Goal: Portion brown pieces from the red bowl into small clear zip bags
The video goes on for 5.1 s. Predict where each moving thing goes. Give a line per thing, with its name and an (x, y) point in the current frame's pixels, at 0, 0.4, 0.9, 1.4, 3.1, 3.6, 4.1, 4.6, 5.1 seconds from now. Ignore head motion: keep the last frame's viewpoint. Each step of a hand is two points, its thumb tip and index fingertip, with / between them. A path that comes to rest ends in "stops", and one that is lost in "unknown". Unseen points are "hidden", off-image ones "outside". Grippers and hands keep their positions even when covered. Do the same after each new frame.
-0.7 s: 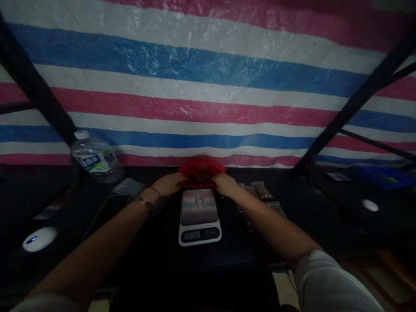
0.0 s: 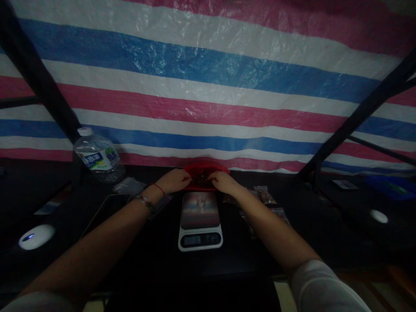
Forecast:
small clear cup: (202, 205) (202, 205) (202, 205) (199, 196) (194, 180) (195, 179) (193, 178) (191, 177) (190, 176)
left hand: (192, 181)/(189, 187) (198, 180)/(197, 181) (199, 178)/(203, 178) (202, 201)/(202, 194) (197, 184)/(197, 176) (197, 181)/(196, 173) (196, 180)/(193, 176) (194, 176)/(192, 175) (193, 175)/(190, 174)
right hand: (213, 182)/(206, 181) (203, 181)/(201, 177) (202, 183)/(202, 180) (199, 184)/(196, 181) (212, 180)/(207, 181) (201, 187)/(198, 181) (205, 180)/(201, 179) (195, 187)/(192, 181) (201, 184)/(199, 181)

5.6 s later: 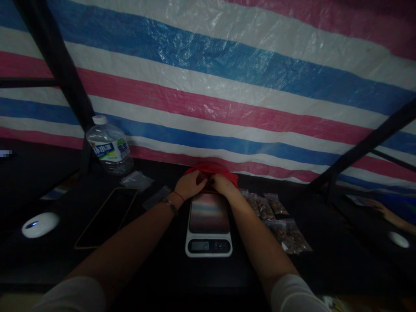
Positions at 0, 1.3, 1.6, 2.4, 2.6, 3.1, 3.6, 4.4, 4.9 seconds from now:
small clear cup: (202, 179) (200, 176) (195, 173) (192, 172) (192, 172) (192, 172) (193, 172) (200, 176) (202, 181)
left hand: (206, 180)/(201, 177) (205, 178)/(204, 175) (198, 172)/(197, 169) (198, 172)/(194, 171) (198, 172)/(194, 172) (197, 172)/(194, 170) (197, 173)/(195, 171) (204, 178)/(203, 169) (207, 185)/(207, 179)

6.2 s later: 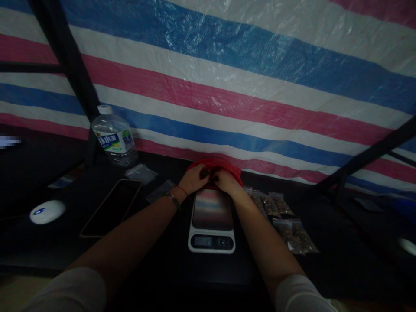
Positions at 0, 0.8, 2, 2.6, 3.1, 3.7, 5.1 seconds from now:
right hand: (213, 182)/(210, 180) (215, 171)/(210, 168) (213, 171)/(207, 169) (214, 170)/(209, 169) (211, 172)/(207, 174) (212, 173)/(207, 175) (215, 181)/(206, 171)

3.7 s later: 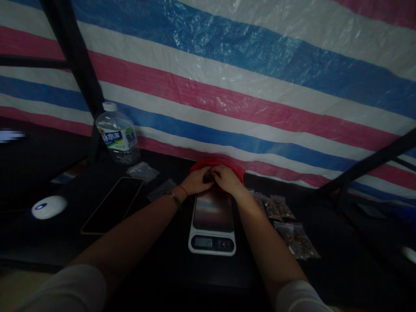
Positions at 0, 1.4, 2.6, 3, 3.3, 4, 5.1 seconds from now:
small clear cup: (209, 177) (209, 174) (211, 203) stops
small clear zip bag: hidden hidden hidden (196, 172) (210, 174) (214, 178) (212, 178)
left hand: (213, 184)/(215, 170) (213, 181)/(215, 164) (182, 192)/(173, 178) (201, 182)/(200, 159) (215, 183)/(219, 160) (218, 189)/(222, 163) (212, 185)/(218, 163)
right hand: (214, 173)/(209, 175) (217, 182)/(208, 172) (215, 200)/(207, 182) (216, 173)/(207, 173) (218, 175)/(209, 176) (220, 176)/(215, 174) (208, 184)/(205, 176)

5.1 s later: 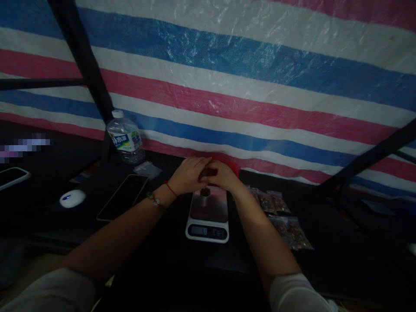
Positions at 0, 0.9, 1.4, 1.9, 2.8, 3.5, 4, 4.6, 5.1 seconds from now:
small clear cup: (205, 196) (205, 196) (207, 191) (209, 174) (205, 175) (208, 193) (209, 197) stops
small clear zip bag: (207, 174) (193, 166) (191, 174) (194, 178) (196, 179) (187, 172) (187, 186) (187, 193) (187, 193)
left hand: (207, 180)/(212, 161) (201, 173)/(199, 160) (198, 181)/(196, 167) (203, 187)/(200, 174) (203, 187)/(202, 174) (194, 175)/(192, 168) (190, 195)/(196, 180) (197, 168)/(196, 167) (197, 171)/(195, 169)
right hand: (203, 179)/(200, 172) (211, 168)/(210, 162) (208, 203)/(201, 191) (209, 181)/(204, 170) (207, 180)/(201, 162) (209, 192)/(206, 184) (227, 175)/(226, 177) (227, 167)/(225, 161) (228, 169)/(225, 167)

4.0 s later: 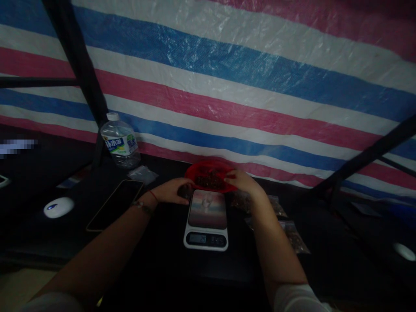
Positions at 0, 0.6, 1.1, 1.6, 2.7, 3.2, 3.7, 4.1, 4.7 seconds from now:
small clear cup: (207, 203) (207, 203) (207, 203) (207, 203) (207, 203) (207, 203) (207, 203) (207, 199) (207, 188)
left hand: (188, 201)/(194, 185) (195, 173)/(194, 172) (196, 176)/(192, 174) (194, 176)/(192, 170) (200, 170)/(199, 171) (196, 178)/(195, 177) (193, 179)/(192, 176) (210, 195)/(208, 190) (209, 194)/(208, 188)
right hand: (226, 180)/(224, 181) (225, 171)/(223, 165) (227, 174)/(223, 172) (212, 181)/(206, 182) (229, 173)/(225, 173) (231, 176)/(234, 171) (209, 184)/(203, 182) (204, 186)/(202, 187) (209, 184)/(206, 185)

